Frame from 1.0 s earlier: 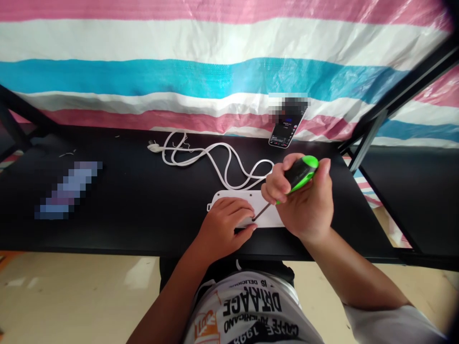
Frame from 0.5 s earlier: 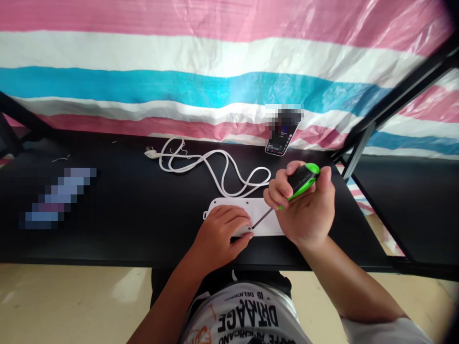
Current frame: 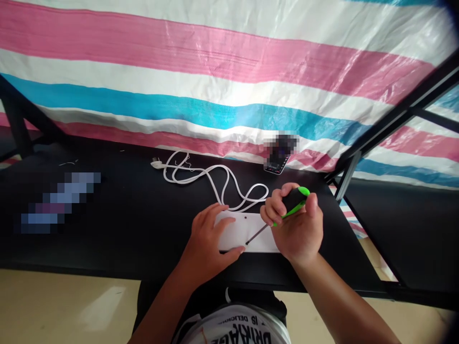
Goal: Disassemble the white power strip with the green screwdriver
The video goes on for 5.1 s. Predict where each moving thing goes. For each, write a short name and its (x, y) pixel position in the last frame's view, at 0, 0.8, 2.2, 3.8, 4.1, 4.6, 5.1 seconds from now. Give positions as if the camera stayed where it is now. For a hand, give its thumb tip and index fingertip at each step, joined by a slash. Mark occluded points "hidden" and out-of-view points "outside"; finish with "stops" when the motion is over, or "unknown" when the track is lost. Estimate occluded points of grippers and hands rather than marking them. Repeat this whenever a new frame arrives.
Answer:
green and black screwdriver: (288, 206) (269, 198) (232, 205) (232, 207) stops
white power strip: (257, 232) (255, 240) (253, 243) stops
left hand: (237, 244)/(235, 224) (233, 263)/(224, 220) (231, 248)/(226, 223) (223, 228)/(230, 231) stops
right hand: (312, 188)/(286, 198) (285, 172)/(270, 199) (227, 188)/(230, 204) (284, 135)/(277, 152) (264, 171)/(267, 179) (275, 177)/(288, 181) (269, 158)/(299, 147)

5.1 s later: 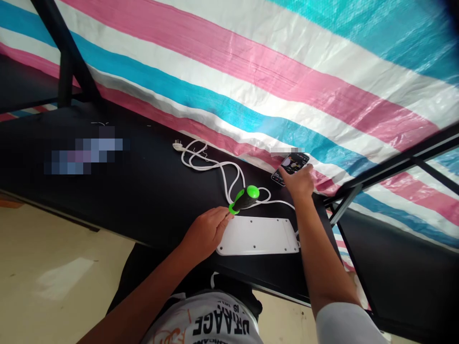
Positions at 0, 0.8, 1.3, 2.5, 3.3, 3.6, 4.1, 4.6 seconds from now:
green and black screwdriver: (242, 202) (247, 203) (235, 198) (234, 198) (237, 196) (237, 199) (246, 188) (241, 185)
white power strip: (257, 236) (257, 236) (257, 236) (260, 233) (259, 230) (258, 230) (258, 232) (252, 228)
left hand: (229, 216)/(233, 223) (230, 217)/(234, 223) (228, 215)/(228, 227) (229, 220)/(232, 214) (230, 219)/(232, 219) (232, 217)/(231, 220) (237, 261)/(234, 212) (224, 248)/(226, 205)
right hand: (279, 168)/(308, 166) (279, 165)/(308, 163) (246, 178)/(245, 184) (260, 173)/(243, 184) (257, 173)/(243, 183) (254, 179)/(239, 186) (257, 171)/(242, 179) (250, 170)/(239, 172)

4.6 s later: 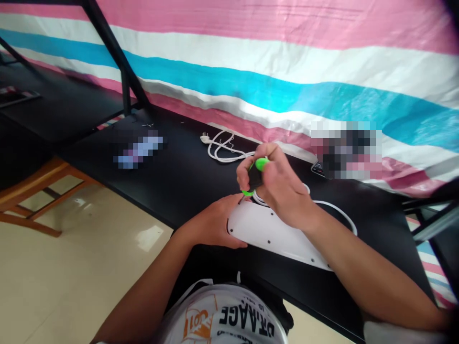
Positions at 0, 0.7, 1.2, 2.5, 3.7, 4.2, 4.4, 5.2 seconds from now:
green and black screwdriver: (254, 179) (247, 165) (248, 169) (247, 168) (248, 175) (247, 175) (248, 172) (242, 173)
left hand: (244, 245)/(249, 198) (242, 236)/(247, 191) (243, 238)/(248, 193) (242, 239)/(247, 191) (240, 197)/(244, 198) stops
right hand: (264, 159)/(254, 162) (252, 142)/(237, 150) (255, 137)/(242, 154) (251, 145)/(234, 156) (260, 157)/(277, 138) (254, 146)/(275, 162) (228, 173)/(254, 159) (229, 172)/(244, 156)

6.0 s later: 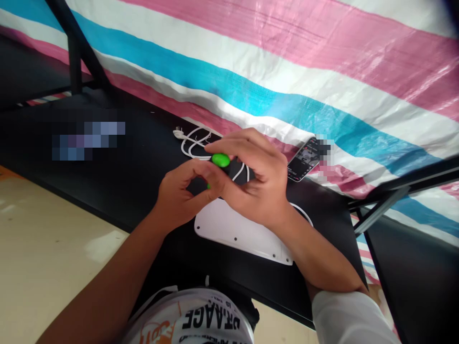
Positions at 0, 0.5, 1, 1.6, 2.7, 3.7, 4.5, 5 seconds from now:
green and black screwdriver: (217, 173) (211, 171) (218, 168) (215, 163) (222, 169) (220, 167) (221, 166) (216, 168)
right hand: (211, 162)/(203, 157) (205, 168)/(185, 155) (212, 166)/(196, 150) (217, 169)/(197, 141) (210, 155)/(213, 141) (220, 151)/(216, 147) (229, 141)/(210, 153) (222, 148)/(212, 160)

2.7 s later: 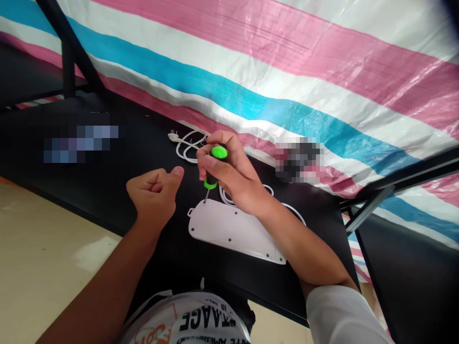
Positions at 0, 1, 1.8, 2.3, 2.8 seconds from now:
left hand: (182, 171)/(158, 200) (197, 203)/(186, 212) (196, 204)/(188, 211) (195, 204)/(190, 207) (197, 204)/(191, 207)
right hand: (202, 157)/(205, 144) (210, 153)/(208, 150) (219, 144)/(202, 155) (212, 150)/(204, 162) (207, 151)/(198, 157)

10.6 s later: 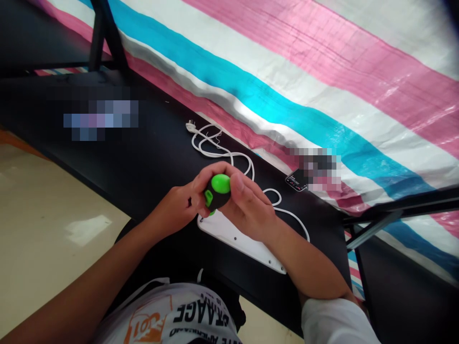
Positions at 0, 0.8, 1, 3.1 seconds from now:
green and black screwdriver: (217, 195) (217, 199) (235, 194) (210, 190)
right hand: (226, 180)/(202, 190) (232, 177)/(206, 196) (257, 153)/(220, 185) (216, 192)/(195, 171)

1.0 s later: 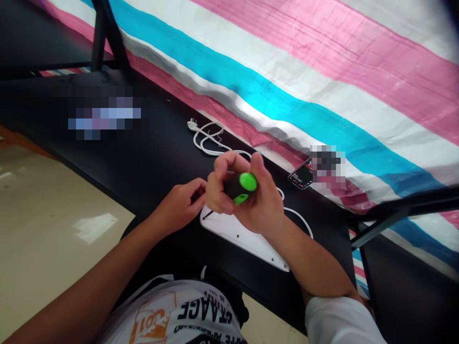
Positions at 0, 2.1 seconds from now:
green and black screwdriver: (237, 191) (212, 186)
right hand: (259, 149)/(222, 182) (218, 189)/(196, 168)

